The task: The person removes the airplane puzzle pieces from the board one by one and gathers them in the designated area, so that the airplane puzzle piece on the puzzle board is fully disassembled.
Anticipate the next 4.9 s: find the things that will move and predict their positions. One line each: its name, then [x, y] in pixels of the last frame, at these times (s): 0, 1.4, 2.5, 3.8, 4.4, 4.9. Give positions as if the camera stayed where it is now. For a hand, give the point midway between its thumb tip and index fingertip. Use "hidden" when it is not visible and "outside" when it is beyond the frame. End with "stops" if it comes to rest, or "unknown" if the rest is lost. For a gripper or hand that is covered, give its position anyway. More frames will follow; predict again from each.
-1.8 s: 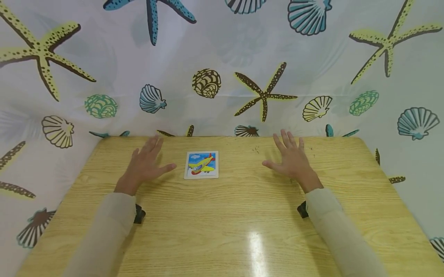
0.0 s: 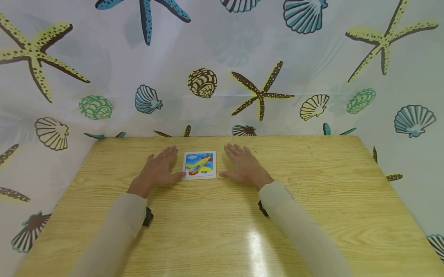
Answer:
airplane puzzle board: [199, 165] [200, 166] [211, 170] [233, 175] [240, 181] [246, 186]
blue puzzle piece with white cloud: [191, 158] [192, 159] [202, 162] [225, 166] [231, 172] [236, 177]
blue sky puzzle piece: [200, 157] [200, 158] [211, 161] [233, 166] [240, 171] [246, 176]
puzzle piece with red airplane tail: [209, 158] [209, 158] [220, 162] [242, 166] [249, 171] [255, 177]
left hand: [174, 159] [180, 167] unknown
right hand: [211, 157] [203, 165] [214, 169] [234, 174] [240, 180] [245, 186]

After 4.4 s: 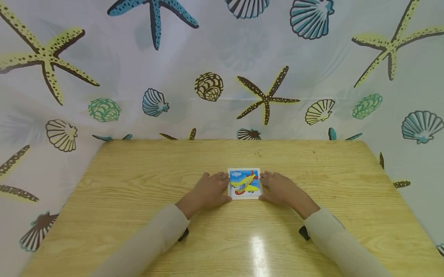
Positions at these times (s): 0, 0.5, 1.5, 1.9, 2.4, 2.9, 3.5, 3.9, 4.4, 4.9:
airplane puzzle board: [245, 184] [251, 190] [256, 199] stops
blue puzzle piece with white cloud: [236, 175] [241, 180] [247, 189] stops
blue sky puzzle piece: [245, 174] [251, 180] [256, 188] stops
puzzle piece with red airplane tail: [254, 175] [260, 180] [266, 190] stops
left hand: [219, 184] [223, 190] [228, 199] [229, 197] [230, 190] [229, 188] [234, 188] stops
right hand: [244, 183] [250, 189] [256, 198] [252, 198] [239, 202] stops

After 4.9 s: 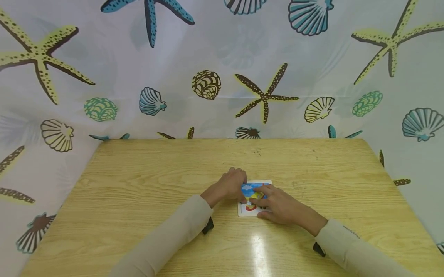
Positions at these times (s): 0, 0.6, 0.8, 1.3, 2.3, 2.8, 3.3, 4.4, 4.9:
blue puzzle piece with white cloud: [247, 189] [246, 188] [247, 187] [246, 188] [226, 184] [212, 187] [197, 188] [188, 191] [189, 192]
left hand: [233, 187] [234, 185] [234, 180] [231, 177] [214, 173] [202, 176] [189, 177] [183, 179] [183, 177]

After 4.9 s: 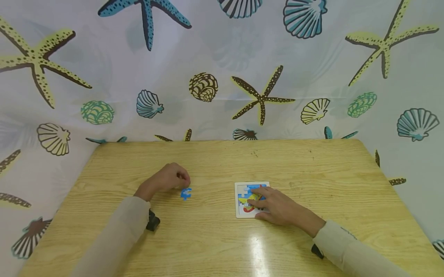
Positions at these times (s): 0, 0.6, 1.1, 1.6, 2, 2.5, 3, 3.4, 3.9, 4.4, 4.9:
left hand: [181, 179] [194, 175] [203, 176] [214, 175] [226, 178] [236, 181] [239, 185] [239, 186] [239, 185] [240, 183] [240, 180]

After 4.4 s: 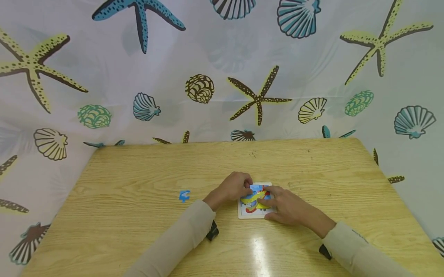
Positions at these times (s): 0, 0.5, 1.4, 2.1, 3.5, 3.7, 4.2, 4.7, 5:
blue sky puzzle piece: [255, 189] [256, 189] [245, 190] [226, 188] [201, 193] stops
left hand: [238, 184] [238, 181] [228, 180] [211, 179] [188, 183] [188, 183] [187, 184] [189, 180] [194, 178]

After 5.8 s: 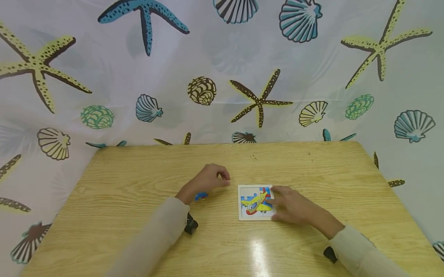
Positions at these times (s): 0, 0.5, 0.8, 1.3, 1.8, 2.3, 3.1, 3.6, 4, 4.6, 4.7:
puzzle piece with red airplane tail: [266, 192] [266, 192] [266, 192] [266, 192] [266, 192] [266, 192] [266, 191] [266, 191] [267, 191] [258, 191] [256, 191]
left hand: [218, 177] [233, 179] [236, 180] [244, 185] [246, 188] [246, 188] [247, 186] [249, 183] [248, 182] [241, 181] [238, 181]

